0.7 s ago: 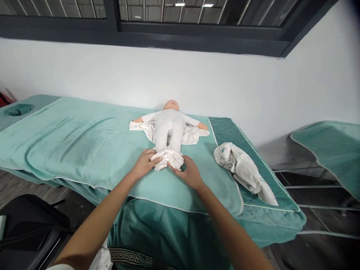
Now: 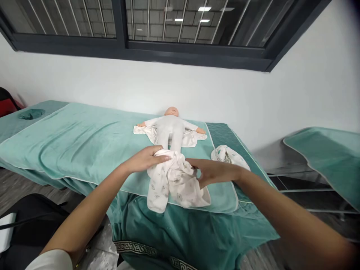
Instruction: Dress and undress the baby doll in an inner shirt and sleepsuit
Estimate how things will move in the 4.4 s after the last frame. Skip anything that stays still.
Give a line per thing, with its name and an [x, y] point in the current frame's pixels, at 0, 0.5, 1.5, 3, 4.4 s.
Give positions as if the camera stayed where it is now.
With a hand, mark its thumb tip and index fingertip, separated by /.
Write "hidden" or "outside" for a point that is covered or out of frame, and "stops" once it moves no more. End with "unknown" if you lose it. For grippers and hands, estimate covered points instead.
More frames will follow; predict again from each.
baby doll with white cloth body: [170, 126] [170, 126] [170, 126] [156, 121] [123, 122]
cream baby pants with faint print: [174, 178] [179, 144] [158, 131] [157, 151] [158, 153]
cream baby shirt with faint print: [190, 139] [190, 139] [190, 139] [190, 139] [174, 138]
left hand: [170, 157]/[161, 160] [192, 116]/[180, 112] [160, 143]/[160, 139] [149, 116]/[152, 120] [163, 150]/[162, 144]
right hand: [195, 186]/[188, 177] [194, 114]/[205, 109] [175, 101]/[171, 108] [159, 107]/[164, 108] [171, 132]/[170, 132]

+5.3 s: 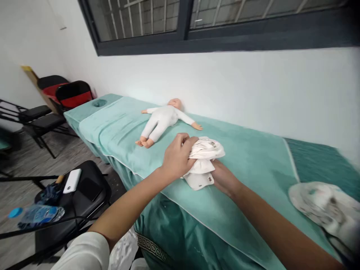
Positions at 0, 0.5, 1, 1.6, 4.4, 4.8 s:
cream baby pants with faint print: [202, 152] [123, 150] [70, 172] [79, 186] [90, 182] [90, 182]
cream baby shirt with faint print: [201, 167] [129, 164] [78, 180] [85, 182] [93, 178] [93, 178]
white baby shirt with teal print: [340, 216] hidden hidden hidden [197, 171] [198, 175]
crumpled white teal-print garment: [315, 201] hidden hidden hidden [207, 156] [208, 157]
left hand: [198, 153]/[197, 138] [128, 154]/[121, 142] [73, 173]/[61, 174] [82, 190]/[81, 179] [200, 151]/[202, 144] [203, 157]/[198, 147]

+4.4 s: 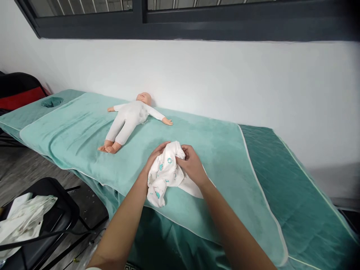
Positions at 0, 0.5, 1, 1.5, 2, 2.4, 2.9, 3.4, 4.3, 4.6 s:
white baby shirt with teal print: [166, 174] [167, 178] [173, 171] [174, 173] [170, 176] [175, 173] [175, 173] [178, 175] [209, 156] [193, 170]
crumpled white teal-print garment: [174, 156] [174, 154] [192, 147] [205, 150] [189, 157] [224, 159] [281, 189] [334, 223] stops
left hand: [167, 152]/[170, 144] [171, 157]/[166, 147] [166, 149]/[163, 147] [159, 146]/[162, 144] [160, 146]/[162, 144] [161, 145]/[162, 144] [161, 144]/[165, 146] [167, 150]/[165, 148] [164, 127]/[172, 126] [162, 166]/[162, 168]
right hand: [173, 157]/[177, 148] [172, 150]/[172, 147] [197, 139]/[196, 142] [209, 144]/[206, 136] [186, 164]/[185, 149] [221, 162]/[230, 152] [287, 191]/[290, 181] [231, 184]/[229, 167] [280, 147]/[261, 133] [237, 198]/[223, 192]

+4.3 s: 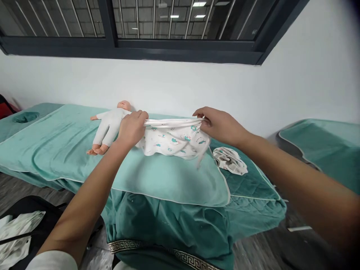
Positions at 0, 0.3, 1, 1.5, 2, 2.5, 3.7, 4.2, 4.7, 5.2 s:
white baby shirt with teal print: [172, 138] [166, 152] [162, 154] [162, 157] [164, 152] [182, 146] [167, 151] [168, 145] [168, 143] [168, 142]
left hand: [141, 124]/[146, 122] [145, 154]/[145, 156] [150, 131]/[152, 129] [160, 151]/[161, 150] [163, 130]/[167, 130] [147, 125]/[151, 123] [158, 136]/[157, 132] [161, 132]/[159, 127] [162, 130]/[159, 126] [161, 134]/[156, 129]
right hand: [203, 125]/[194, 119] [194, 163]/[187, 162] [165, 169]/[167, 172] [168, 154]/[163, 140] [173, 133]/[175, 134] [210, 130]/[201, 130] [171, 139]/[174, 135] [171, 133]/[175, 128] [171, 132]/[175, 128] [169, 136]/[174, 130]

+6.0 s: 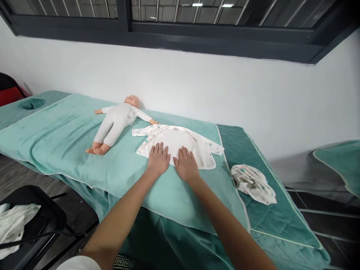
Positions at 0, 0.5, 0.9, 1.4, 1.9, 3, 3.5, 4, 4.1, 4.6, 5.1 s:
left hand: [170, 155]/[168, 147] [141, 143]/[139, 136] [139, 130]/[137, 126] [138, 135]/[138, 134] [142, 151]/[144, 147] [152, 153]/[152, 153] [144, 146]/[145, 145] [144, 147]/[146, 145] [147, 149]/[150, 148] [152, 151]/[149, 157] [150, 149]/[148, 155]
right hand: [175, 158]/[180, 149] [170, 178]/[174, 165] [169, 178]/[171, 163] [170, 174]/[170, 162] [162, 140]/[165, 135] [164, 129]/[167, 131] [168, 127]/[169, 127] [160, 135]/[159, 131] [159, 139]/[160, 133] [172, 161]/[172, 159] [182, 162]/[184, 167]

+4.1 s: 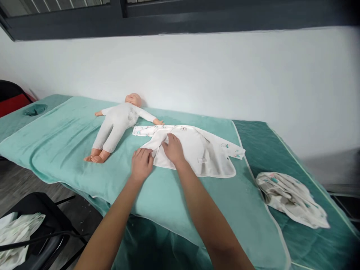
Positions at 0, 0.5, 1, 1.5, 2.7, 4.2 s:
left hand: [150, 155]/[153, 153] [156, 158]/[153, 164] [154, 155]/[152, 161] [153, 154]/[151, 161] [155, 129]/[154, 129] [109, 122]/[116, 127]
right hand: [164, 142]/[165, 135] [180, 169]/[180, 165] [193, 170]/[195, 176] [202, 144]/[204, 136] [198, 146]/[201, 137] [131, 103]/[139, 104]

